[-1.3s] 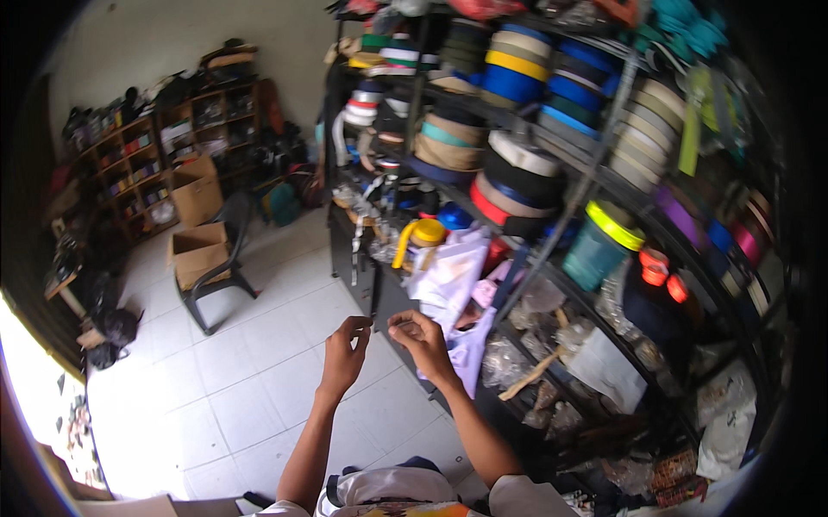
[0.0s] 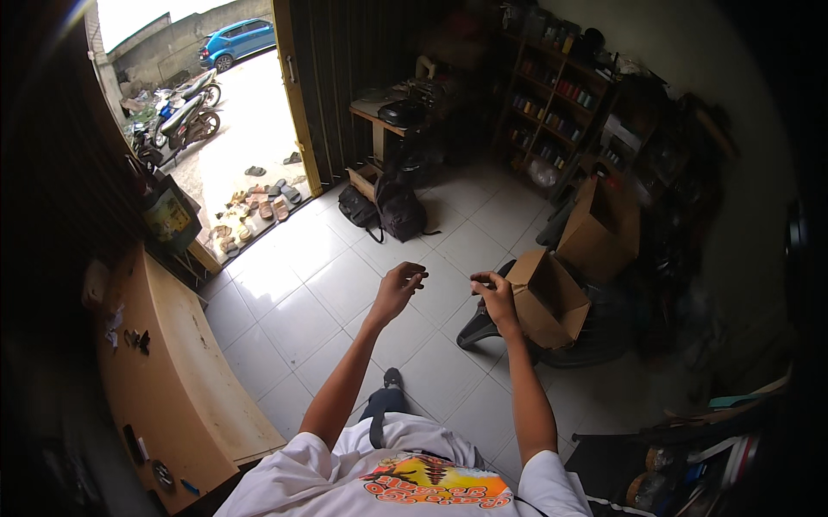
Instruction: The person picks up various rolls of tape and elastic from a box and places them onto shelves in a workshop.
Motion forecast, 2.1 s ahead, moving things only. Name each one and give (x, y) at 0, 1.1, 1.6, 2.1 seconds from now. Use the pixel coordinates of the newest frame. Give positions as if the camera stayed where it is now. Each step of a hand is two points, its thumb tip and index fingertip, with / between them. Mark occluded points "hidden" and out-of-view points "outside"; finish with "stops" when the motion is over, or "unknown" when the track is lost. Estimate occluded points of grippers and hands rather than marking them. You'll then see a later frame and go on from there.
left hand: (422, 273)/(425, 268) (498, 138)/(499, 139) (538, 127)/(540, 130) (577, 147)/(577, 151)
right hand: (474, 281)/(472, 277) (511, 151)/(512, 152) (543, 141)/(545, 144) (580, 163)/(582, 170)

